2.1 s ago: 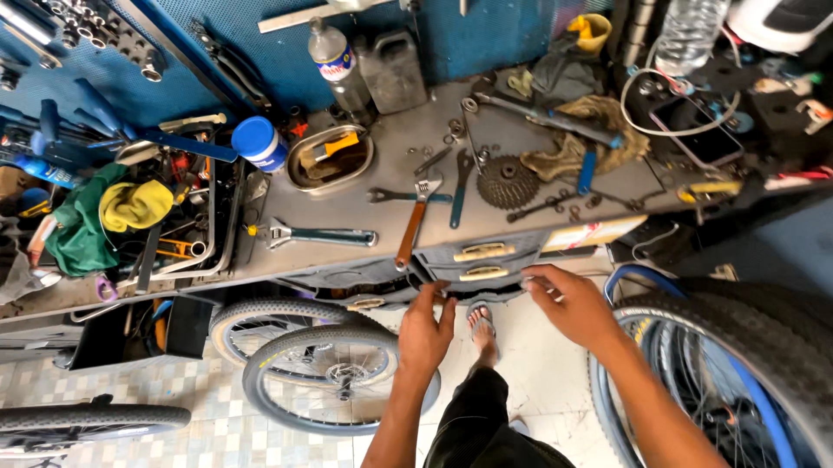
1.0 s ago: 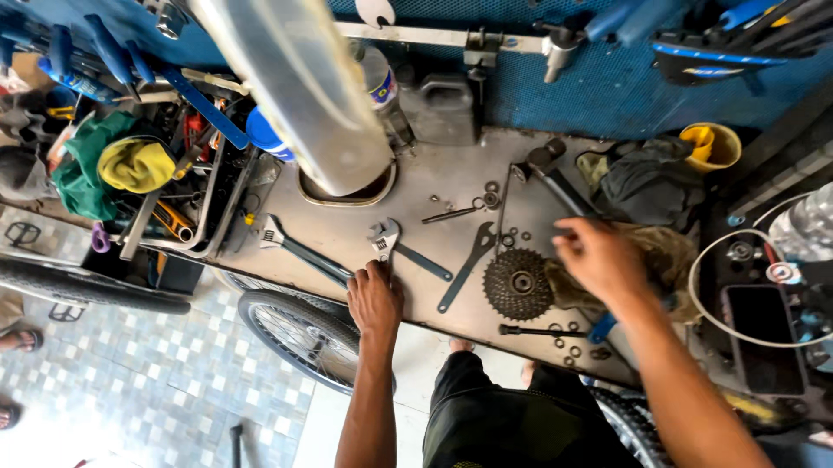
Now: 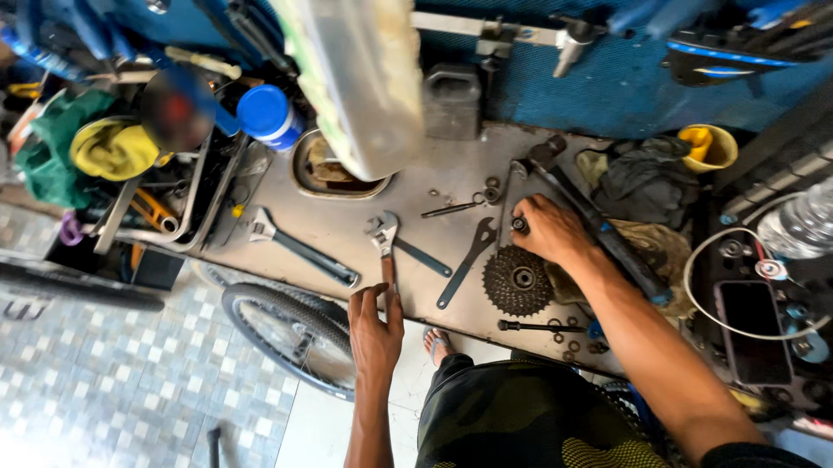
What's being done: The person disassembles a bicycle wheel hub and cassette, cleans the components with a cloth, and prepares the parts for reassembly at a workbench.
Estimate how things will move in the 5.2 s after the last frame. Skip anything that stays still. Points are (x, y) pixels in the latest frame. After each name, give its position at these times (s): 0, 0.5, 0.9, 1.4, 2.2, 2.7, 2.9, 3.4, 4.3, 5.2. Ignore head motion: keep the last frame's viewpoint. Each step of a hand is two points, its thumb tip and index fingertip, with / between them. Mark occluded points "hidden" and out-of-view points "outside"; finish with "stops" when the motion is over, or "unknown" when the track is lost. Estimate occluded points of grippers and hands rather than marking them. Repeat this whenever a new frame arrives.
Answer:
brown-handled adjustable wrench: (388, 264) (416, 263) stops
small steel ring bearing: (519, 225) (565, 256) (568, 262) (566, 269) (621, 269) (590, 279) (588, 275) (593, 277) (510, 270) (484, 302)
left hand: (395, 298)/(382, 286) (558, 261)/(559, 257) (569, 265)/(568, 257) (565, 274)/(564, 264) (618, 278)/(617, 268) (591, 279)/(591, 273) (589, 278)/(587, 269) (589, 286)/(594, 264) (498, 274)/(508, 261) (502, 297)/(491, 300)
right hand: (513, 235)/(517, 212) (563, 276)/(572, 233) (807, 237)/(808, 219) outside (760, 226)/(748, 202) (775, 241)/(780, 220) (776, 238)/(788, 218) (741, 240)/(775, 246) (601, 254)/(597, 252) (626, 287)/(645, 274)

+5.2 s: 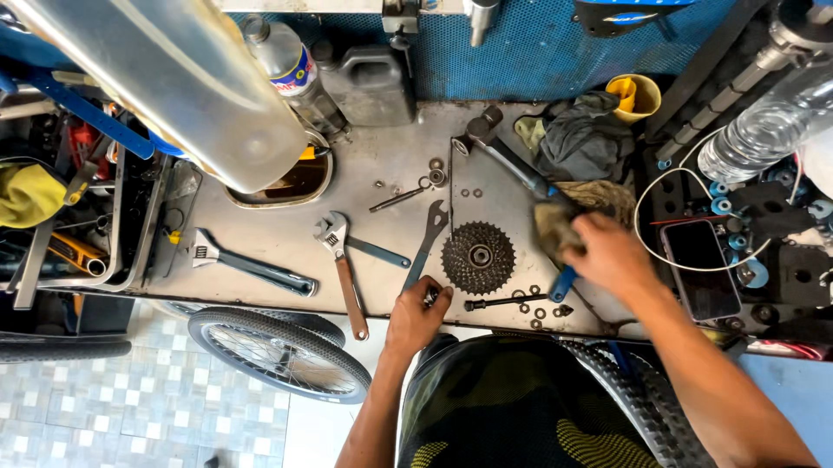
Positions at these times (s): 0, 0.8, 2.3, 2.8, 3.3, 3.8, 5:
dark grey cloth: (583, 138) (586, 103) (551, 122) stops
stained tan rag: (579, 218) (564, 206) stops
brown-handled adjustable wrench: (345, 274) (345, 274) (292, 292) (230, 343) stops
small steel ring bearing: (431, 296) (435, 301) (401, 286) stops
small steel ring bearing: hidden hidden hidden (447, 305) hidden hidden (431, 275)
left hand: (448, 288)/(439, 293) (451, 293)/(442, 299) (374, 298)/(370, 288) (331, 343)/(326, 337) (410, 388)/(421, 390) (410, 382)/(410, 381) (336, 288)/(335, 285)
right hand: (564, 255)/(578, 239) (593, 131)/(598, 96) (449, 289)/(442, 270) (443, 306)/(433, 290) (386, 307)/(378, 299) unknown

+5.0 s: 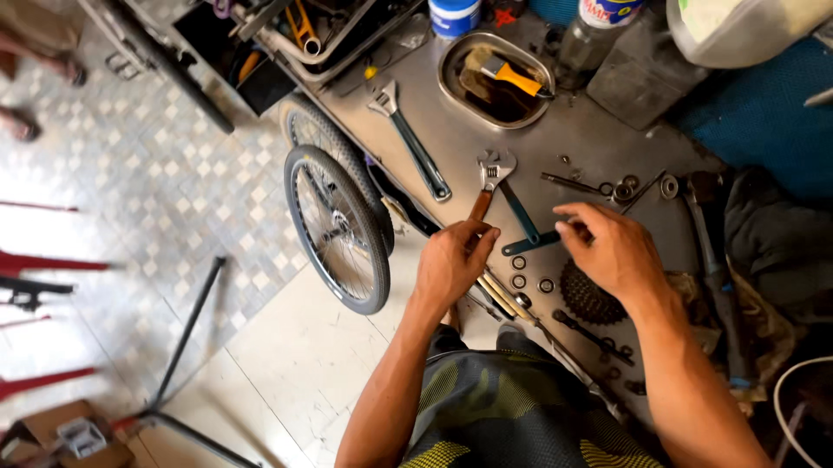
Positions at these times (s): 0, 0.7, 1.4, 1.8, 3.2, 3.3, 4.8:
black Maxxis bicycle wheel: (337, 229) (337, 229) (337, 229) (337, 229) (337, 229) (337, 229) (343, 213)
brown-handled adjustable wrench: (482, 202) (476, 176) (468, 191) stops
small steel ring bearing: (519, 263) (519, 263) (520, 237) (520, 222) (476, 229) (480, 236) (548, 261)
small steel ring bearing: (545, 285) (545, 285) (544, 281) (545, 258) hidden hidden (529, 264)
left hand: (495, 233)/(489, 228) (468, 227)/(465, 192) (510, 253)/(526, 251) (514, 228)/(526, 222) (467, 226)/(472, 226) (475, 234)/(482, 233) (371, 212)/(367, 205)
right hand: (560, 226)/(559, 205) (621, 236)/(634, 221) (549, 293)/(553, 269) (544, 270)/(543, 249) (448, 270)/(460, 199) (444, 267)/(457, 199) (690, 299)/(707, 297)

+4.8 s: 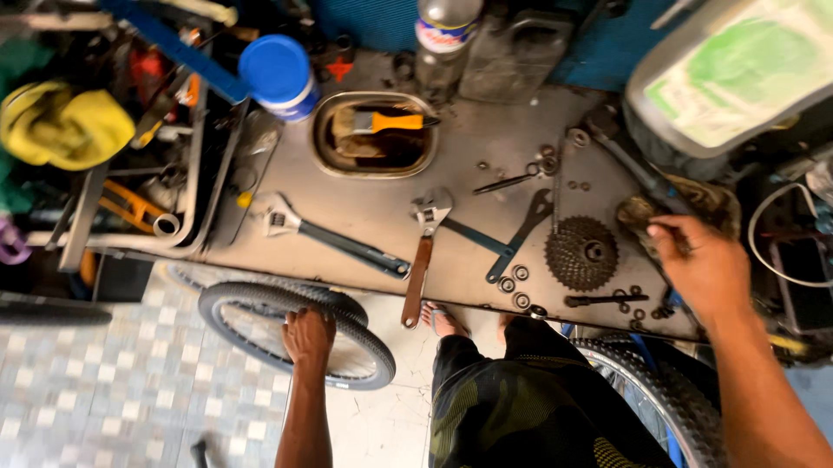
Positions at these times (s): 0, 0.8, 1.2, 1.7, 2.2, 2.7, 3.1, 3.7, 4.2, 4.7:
black Maxxis bicycle wheel: (297, 335) (290, 331) (290, 341) (284, 323) (258, 330) (271, 383) (240, 429) outside outside outside
dark grey cloth: (696, 159) (696, 159) (696, 159) (764, 178) outside (657, 342) (563, 413) outside outside outside
stained tan rag: (677, 214) (680, 201) (641, 228) (641, 228) (641, 228) (641, 228) (641, 228) (641, 228) (641, 228) hidden
left hand: (325, 318)/(316, 314) (334, 319)/(336, 289) (340, 313)/(343, 294) (342, 304)/(337, 288) (303, 328)/(304, 309) (292, 387)/(288, 358) outside/(244, 456) outside outside outside
right hand: (649, 232)/(657, 220) (652, 240)/(662, 216) (705, 156)/(712, 156) (793, 106)/(803, 91) outside (599, 268)/(599, 255) (561, 376)/(566, 361) (507, 396)/(519, 393) (526, 448)/(471, 403) outside

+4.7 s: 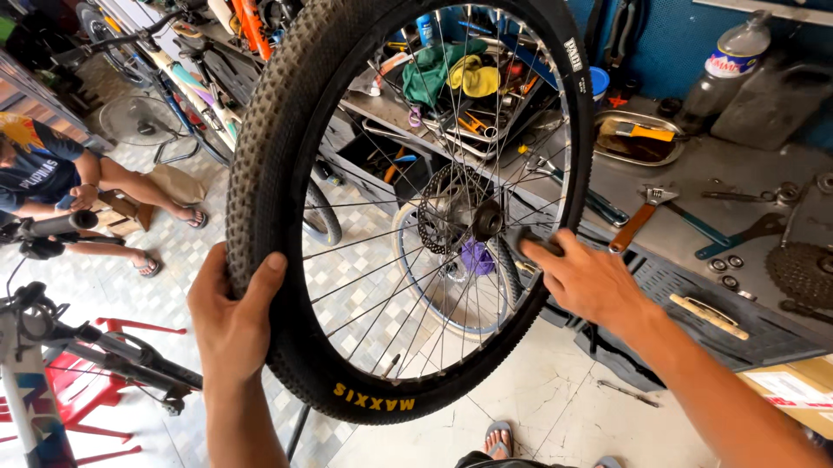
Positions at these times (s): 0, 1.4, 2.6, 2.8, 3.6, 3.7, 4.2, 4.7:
black Maxxis bicycle wheel: (416, 208) (423, 211) (427, 206) (422, 207) (434, 202) (432, 204) (428, 205) (426, 208)
dark grey cloth: (536, 243) (522, 234) (524, 235) (522, 245) (537, 312) (532, 313) (540, 242) (514, 306)
left hand: (278, 257)/(267, 249) (297, 268)/(274, 264) (314, 281)/(278, 272) (313, 283)/(277, 274) (321, 296)/(277, 282) (320, 294)/(279, 281) (315, 287)/(277, 280) (314, 289)/(278, 285)
right hand: (551, 272)/(529, 249) (543, 257)/(520, 240) (537, 263)/(518, 239) (519, 275)/(517, 241) (556, 258)/(550, 278) (540, 258)/(536, 271) (548, 270)/(532, 248) (516, 267)/(505, 249)

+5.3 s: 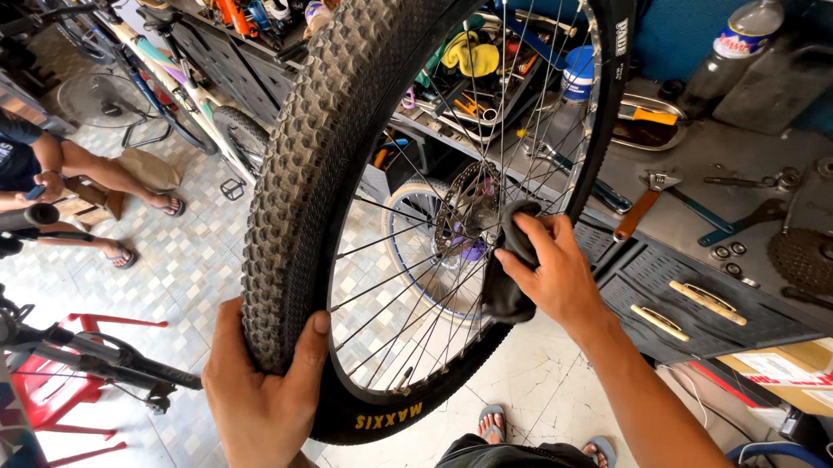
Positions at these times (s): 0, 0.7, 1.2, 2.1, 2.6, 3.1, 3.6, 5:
black Maxxis bicycle wheel: (442, 211) (444, 207) (438, 210) (428, 222) (423, 222) (420, 226) stops
dark grey cloth: (512, 266) (519, 252) (511, 251) (546, 300) (497, 331) (500, 284) (502, 284) (491, 246)
left hand: (320, 314)/(278, 311) (305, 313)/(265, 303) (302, 310)/(267, 308) (278, 317)/(250, 322) (278, 305)/(248, 315) (280, 307)/(255, 316) (274, 295)/(250, 308) (278, 298)/(258, 308)
right hand: (505, 261)/(518, 218) (509, 243)/(524, 235) (529, 206)/(543, 200) (526, 275)/(516, 233) (479, 310)/(496, 259) (481, 298)/(491, 246) (489, 311)/(482, 267) (485, 278)/(473, 234)

